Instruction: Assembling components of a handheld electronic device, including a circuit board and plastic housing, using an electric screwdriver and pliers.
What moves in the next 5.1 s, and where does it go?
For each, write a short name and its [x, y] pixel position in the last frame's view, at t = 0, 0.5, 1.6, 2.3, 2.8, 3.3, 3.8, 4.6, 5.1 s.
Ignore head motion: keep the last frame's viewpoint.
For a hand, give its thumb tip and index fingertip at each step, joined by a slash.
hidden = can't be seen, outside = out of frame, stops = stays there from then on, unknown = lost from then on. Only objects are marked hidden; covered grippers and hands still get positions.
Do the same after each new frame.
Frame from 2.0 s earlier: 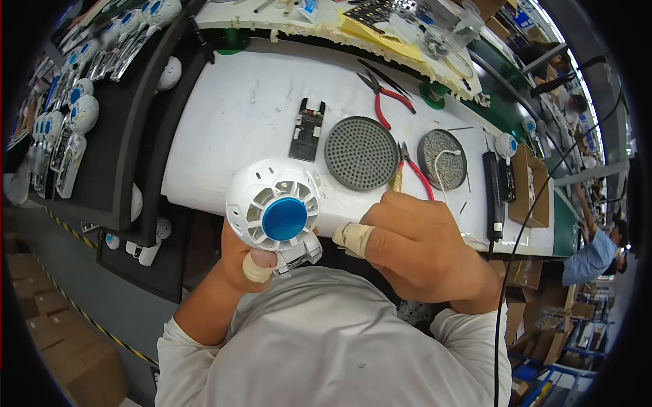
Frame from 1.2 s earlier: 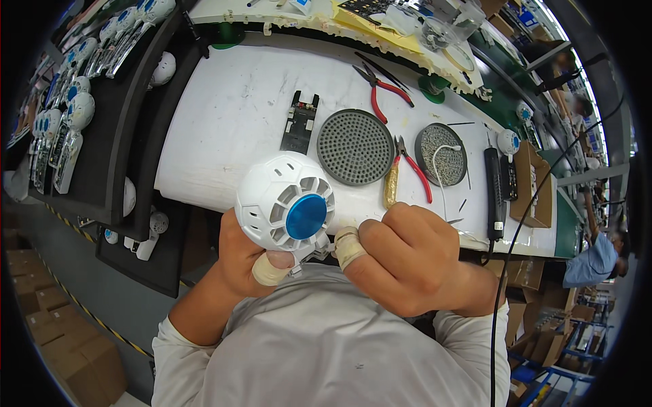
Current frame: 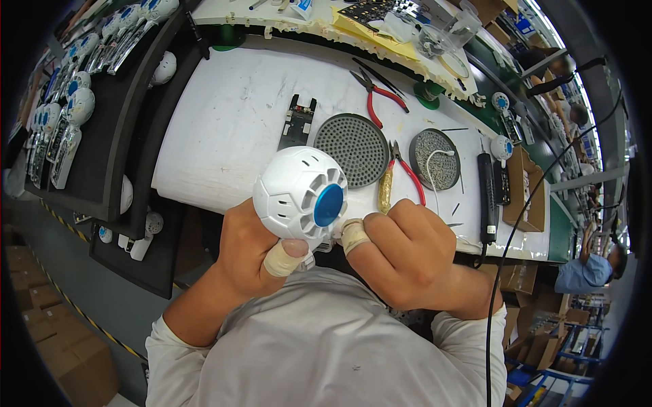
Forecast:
white handheld fan with blue cap: [303, 211] [309, 211] [292, 157] [191, 106] [187, 113] [222, 121] stops
clear plastic cover: hidden hidden [296, 202] [261, 99] [274, 96] stops
left hand: [313, 244]/[319, 215] [324, 243]/[323, 220] [279, 154]/[283, 189] [161, 92]/[205, 97] [159, 112]/[207, 108] [209, 100]/[229, 125] [190, 124]/[194, 134] [279, 225]/[283, 210] [354, 242]/[353, 214]
right hand: [370, 253]/[364, 235] [369, 249]/[367, 236] [309, 214]/[328, 189] [282, 97]/[302, 79] [303, 152]/[273, 117] [353, 236]/[308, 190] [415, 167]/[405, 161] [488, 179]/[366, 142] [455, 234]/[319, 244]

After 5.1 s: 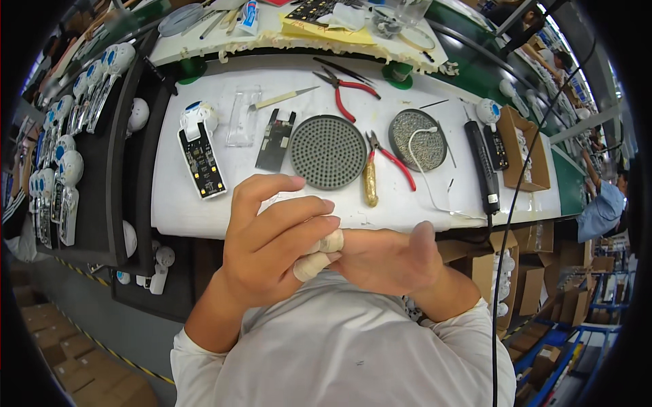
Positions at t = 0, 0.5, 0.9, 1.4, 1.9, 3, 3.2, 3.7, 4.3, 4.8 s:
left hand: [334, 245]/[325, 219] [341, 283]/[336, 254] [350, 283]/[347, 259] [356, 274]/[360, 252] [357, 268]/[359, 246] [336, 262]/[343, 240] [337, 268]/[338, 242] [323, 258]/[339, 242] [312, 241]/[330, 237] [312, 240]/[331, 243]
right hand: [433, 220]/[298, 253] [460, 248]/[317, 282] [461, 261]/[325, 289] [448, 270]/[316, 280] [413, 276]/[312, 270] [347, 270]/[316, 270] [354, 264]/[315, 260] [357, 263]/[309, 264] [352, 262]/[307, 260] [353, 276]/[307, 262]

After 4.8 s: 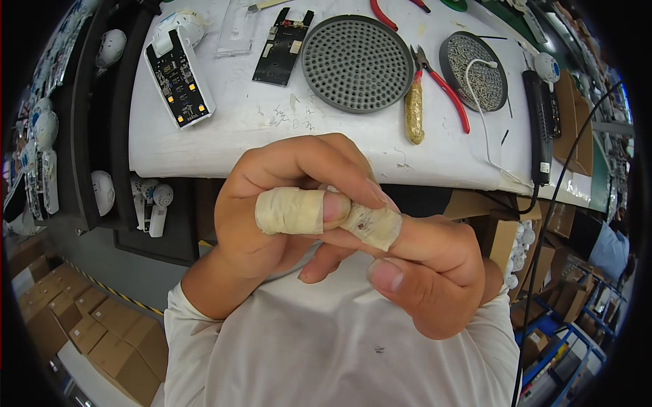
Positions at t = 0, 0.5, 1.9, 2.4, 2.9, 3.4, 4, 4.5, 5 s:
left hand: [328, 200]/[361, 206] [359, 257]/[366, 216] [385, 263]/[395, 232] [383, 262]/[399, 219] [362, 284]/[387, 256] [361, 284]/[374, 264] [367, 257]/[373, 230] [371, 264]/[378, 242] [364, 267]/[370, 253]
right hand: [392, 268]/[318, 230] [386, 259]/[350, 239] [393, 263]/[374, 262] [385, 256]/[372, 246] [374, 271]/[357, 267] [357, 295]/[370, 285] [384, 306]/[394, 276] [392, 322]/[365, 283] [362, 302]/[380, 284]

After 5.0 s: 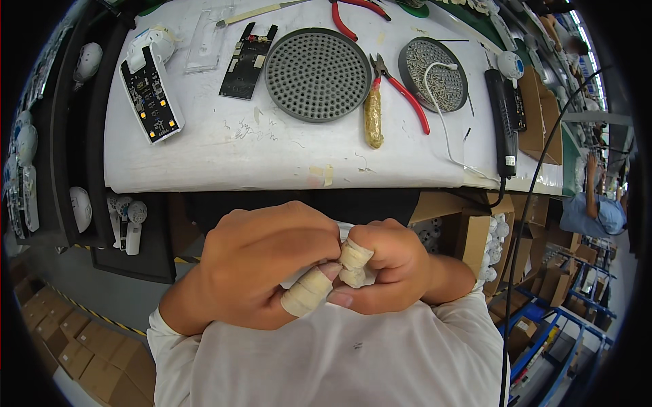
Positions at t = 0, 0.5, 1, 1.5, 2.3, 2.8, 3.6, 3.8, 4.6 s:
white handheld fan with blue cap: [150, 84] [150, 84] [150, 84] [150, 84] [150, 84] [150, 84] [168, 75] [164, 80] [244, 133]
black electric screwdriver: [502, 122] [502, 122] [502, 122] [502, 122] [502, 122] [502, 122] [501, 110] [510, 114] [377, 179]
left hand: [329, 267]/[333, 253] [326, 262]/[324, 257] [270, 235]/[275, 237] [274, 196]/[270, 220] [290, 254]/[275, 259] [278, 234]/[259, 247] [189, 93]/[166, 88] [197, 92]/[190, 82] [343, 210]/[315, 131]
right hand: [333, 301]/[348, 283] [331, 295]/[342, 276] [339, 256]/[325, 154] [346, 229]/[367, 218] [342, 245]/[366, 232] [338, 247]/[360, 238] [498, 124]/[511, 117] [501, 133]/[515, 130] [358, 251]/[370, 219]

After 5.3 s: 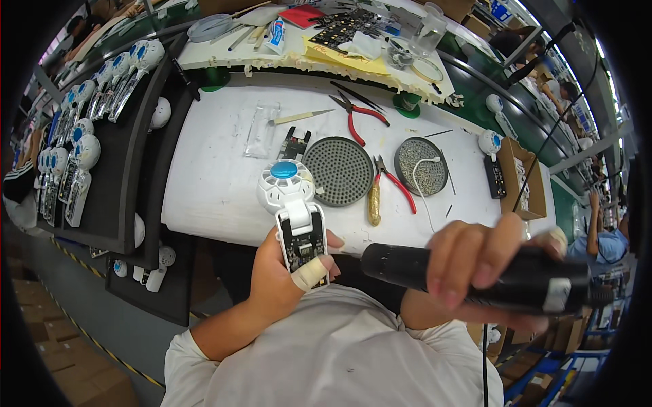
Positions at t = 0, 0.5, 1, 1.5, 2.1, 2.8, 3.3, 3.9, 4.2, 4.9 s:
white handheld fan with blue cap: [298, 226] [316, 231] [316, 228] [316, 226] [312, 213] [436, 246] [457, 275] [444, 244] [421, 227] [392, 218]
black electric screwdriver: [479, 277] [464, 287] [463, 270] [463, 267] [478, 256] [531, 289] [541, 305] [531, 322] [513, 326] [499, 320]
left hand: [329, 258]/[317, 231] [336, 258]/[329, 230] [343, 254]/[329, 230] [341, 252]/[328, 230] [333, 238]/[324, 207] [436, 282]/[445, 246] [450, 298]/[461, 276] [450, 270]/[452, 244] [429, 234]/[430, 211] [399, 231]/[404, 208]
right hand: [539, 332]/[564, 229] [500, 376]/[547, 272] [502, 356]/[540, 239] [513, 345]/[530, 235] [526, 327]/[541, 228] [569, 302]/[568, 246] [566, 327]/[569, 285] [559, 360]/[565, 327] [550, 367]/[555, 329] [518, 381]/[551, 319]

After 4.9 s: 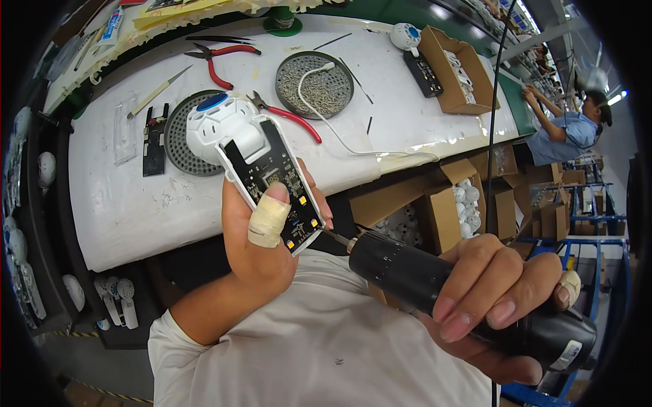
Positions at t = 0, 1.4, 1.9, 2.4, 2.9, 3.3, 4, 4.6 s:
white handheld fan with blue cap: [262, 171] [200, 153] [176, 162] [178, 168] [177, 181] [171, 182] [177, 165] [199, 159]
black electric screwdriver: [472, 299] [231, 65] [349, 100] [296, 238] [294, 271] [307, 273] [296, 112] [316, 99]
left hand: [275, 187]/[284, 147] [206, 178]/[206, 146] [193, 170]/[192, 145] [143, 183]/[186, 150] [156, 193]/[181, 154] [144, 198]/[183, 167] [157, 171]/[183, 141] [196, 169]/[202, 141]
right hand: [511, 394]/[563, 293] [236, 50]/outside [521, 168]/[416, 2] [407, 382]/[327, 234] [367, 406]/[318, 305] outside/[323, 306] [434, 218]/[306, 35] [488, 150]/[366, 19]

